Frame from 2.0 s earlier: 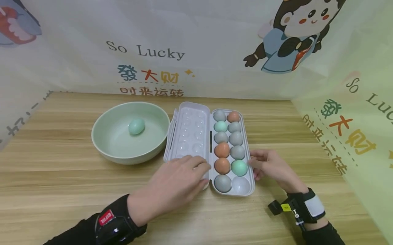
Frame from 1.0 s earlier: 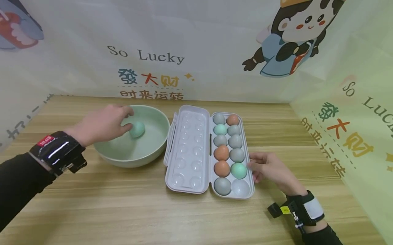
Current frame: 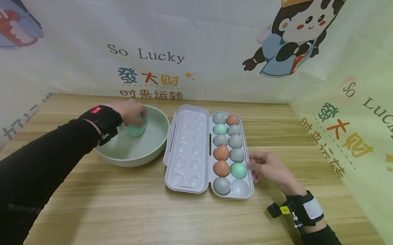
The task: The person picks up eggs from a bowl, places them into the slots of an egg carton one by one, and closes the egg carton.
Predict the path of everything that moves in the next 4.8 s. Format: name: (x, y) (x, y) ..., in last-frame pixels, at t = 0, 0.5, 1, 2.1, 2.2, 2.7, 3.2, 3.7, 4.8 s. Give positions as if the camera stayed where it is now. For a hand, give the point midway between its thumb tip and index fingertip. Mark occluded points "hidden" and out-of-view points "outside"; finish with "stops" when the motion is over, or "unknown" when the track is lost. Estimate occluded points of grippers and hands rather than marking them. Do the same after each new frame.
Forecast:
mint green egg: (137, 128) (135, 132) (131, 134) (131, 121) (131, 120) (136, 118) (140, 112) (156, 115) (197, 142)
left hand: (143, 123) (142, 130) (141, 130) (137, 119) (138, 119) (142, 117) (146, 112) (159, 114) (198, 140)

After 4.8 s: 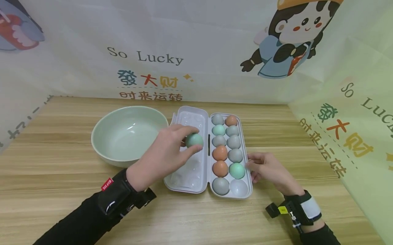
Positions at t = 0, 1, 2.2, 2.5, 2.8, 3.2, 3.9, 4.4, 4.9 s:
mint green egg: (195, 142) (236, 172) (241, 182) (241, 184) (242, 187) (242, 188) (241, 189) stops
left hand: (196, 140) (233, 168) (236, 178) (235, 180) (233, 181) (232, 180) (232, 182) (215, 154) (176, 144)

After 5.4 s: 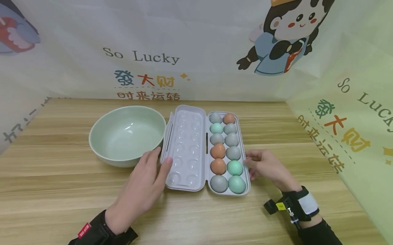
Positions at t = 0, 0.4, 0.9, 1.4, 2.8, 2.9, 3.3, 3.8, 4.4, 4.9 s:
white plastic egg carton: (206, 150) (206, 151) (208, 149) (211, 148) (225, 146) (226, 146) (227, 147) (229, 148) stops
left hand: (163, 150) (167, 153) (167, 150) (174, 148) (218, 156) (219, 156) (227, 158) (231, 160) (231, 164) (230, 168)
right hand: (234, 156) (234, 156) (234, 156) (234, 156) (239, 151) (239, 151) (240, 149) (243, 145) (241, 144) (238, 148)

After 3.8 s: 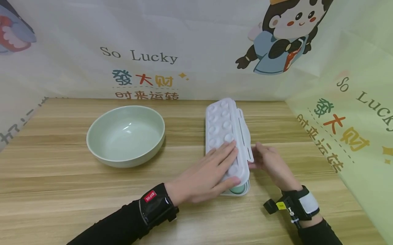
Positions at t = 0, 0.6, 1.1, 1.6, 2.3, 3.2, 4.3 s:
left hand: (230, 161) (229, 164) (229, 168) (229, 168) (229, 168) (227, 169) (216, 147)
right hand: (242, 145) (240, 144) (237, 147) (236, 151) (233, 160) (233, 162) (226, 136)

